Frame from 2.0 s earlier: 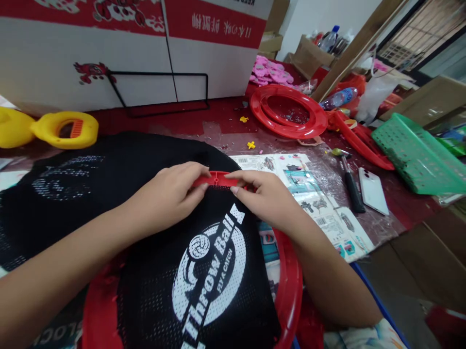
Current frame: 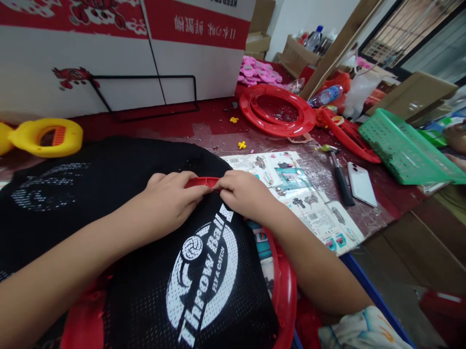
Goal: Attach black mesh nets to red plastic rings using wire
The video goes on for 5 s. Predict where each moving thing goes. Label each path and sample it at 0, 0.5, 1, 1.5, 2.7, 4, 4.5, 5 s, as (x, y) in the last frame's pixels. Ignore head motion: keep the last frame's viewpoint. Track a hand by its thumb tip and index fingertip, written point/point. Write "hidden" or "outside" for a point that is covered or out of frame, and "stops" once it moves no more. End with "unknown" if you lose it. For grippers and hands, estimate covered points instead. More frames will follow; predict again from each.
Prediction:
red ring with black mesh net: (186, 283) (185, 281) (180, 284) (178, 286) (178, 289) (176, 287) (180, 282) (180, 282)
left hand: (199, 194)/(211, 189) (197, 195)/(205, 180) (194, 194)/(198, 193) (204, 192)/(203, 197) (198, 188)/(201, 189) (204, 200)/(205, 183) (193, 194)/(194, 188) (207, 190)/(204, 197)
right hand: (222, 187)/(213, 190) (229, 183)/(219, 184) (208, 221)/(214, 226) (219, 204)/(215, 205) (221, 199)/(213, 195) (230, 189)/(227, 190) (212, 213)/(218, 223) (219, 194)/(217, 197)

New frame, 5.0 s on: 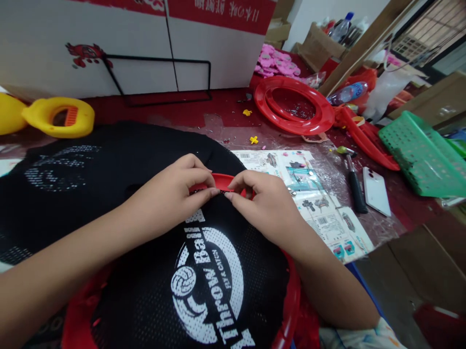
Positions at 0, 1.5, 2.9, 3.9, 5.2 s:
left hand: (218, 187)/(213, 194) (211, 194)/(208, 196) (213, 198)/(214, 189) (211, 186)/(202, 193) (213, 188)/(202, 198)
right hand: (229, 192)/(228, 195) (226, 209)/(232, 218) (222, 210)/(227, 217) (229, 188)/(229, 192) (242, 187)/(242, 193)

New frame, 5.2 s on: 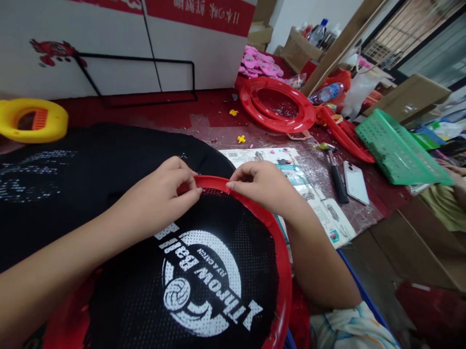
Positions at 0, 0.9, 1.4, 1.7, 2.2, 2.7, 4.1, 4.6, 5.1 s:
red ring with black mesh net: (178, 281) (183, 277) (180, 279) (180, 281) (192, 282) (184, 277) (191, 274) stops
left hand: (202, 186)/(192, 198) (201, 190)/(189, 200) (202, 188)/(190, 199) (202, 191)/(194, 195) (235, 199)/(233, 192) (231, 200)/(230, 202) (211, 185)/(206, 190) stops
right hand: (232, 184)/(232, 190) (247, 196)/(250, 203) (247, 197)/(250, 203) (248, 198)/(251, 203) (259, 211)/(266, 214) (247, 210)/(252, 214) (229, 187)/(229, 193) (239, 197)/(239, 203) (240, 192)/(236, 197)

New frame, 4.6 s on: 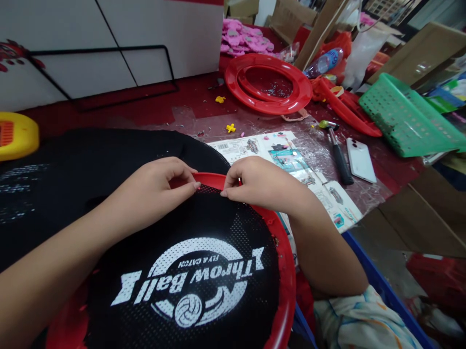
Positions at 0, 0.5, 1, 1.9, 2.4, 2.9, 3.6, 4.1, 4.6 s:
red ring with black mesh net: (181, 277) (180, 278) (179, 279) hidden hidden (155, 193) (125, 162) (78, 168) outside
red plastic cover ring: (268, 83) (268, 83) (268, 83) (268, 83) (280, 84) outside (188, 156) (186, 146) hidden
right hand: (230, 191)/(231, 197) (231, 185)/(227, 191) (230, 184)/(226, 189) (239, 133)/(243, 131) (267, 99)/(272, 92) unknown

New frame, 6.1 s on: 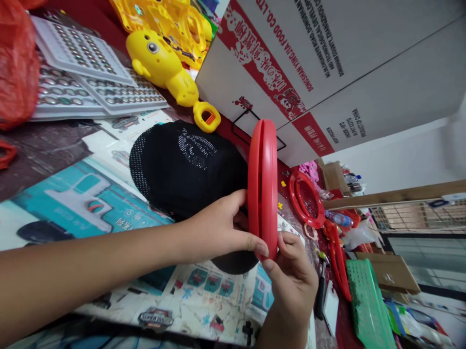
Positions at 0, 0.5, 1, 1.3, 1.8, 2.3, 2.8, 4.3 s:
red ring with black mesh net: (256, 189) (255, 189) (256, 189) (255, 190) (254, 192) (253, 196) (255, 197) (260, 207)
red plastic cover ring: (269, 190) (270, 190) (271, 190) (271, 192) (270, 194) (267, 197) (269, 196) (267, 207)
left hand: (272, 249)/(267, 211) (274, 247)/(268, 208) (275, 255)/(269, 211) (273, 256)/(267, 212) (273, 259)/(267, 213) (275, 259)/(266, 217) (275, 254)/(268, 217) (273, 263)/(268, 223)
right hand: (265, 256)/(277, 240) (267, 257)/(280, 241) (265, 257)/(280, 242) (264, 258)/(279, 245) (265, 260)/(273, 253) (265, 265)/(275, 255) (269, 268)/(280, 250) (267, 279)/(275, 256)

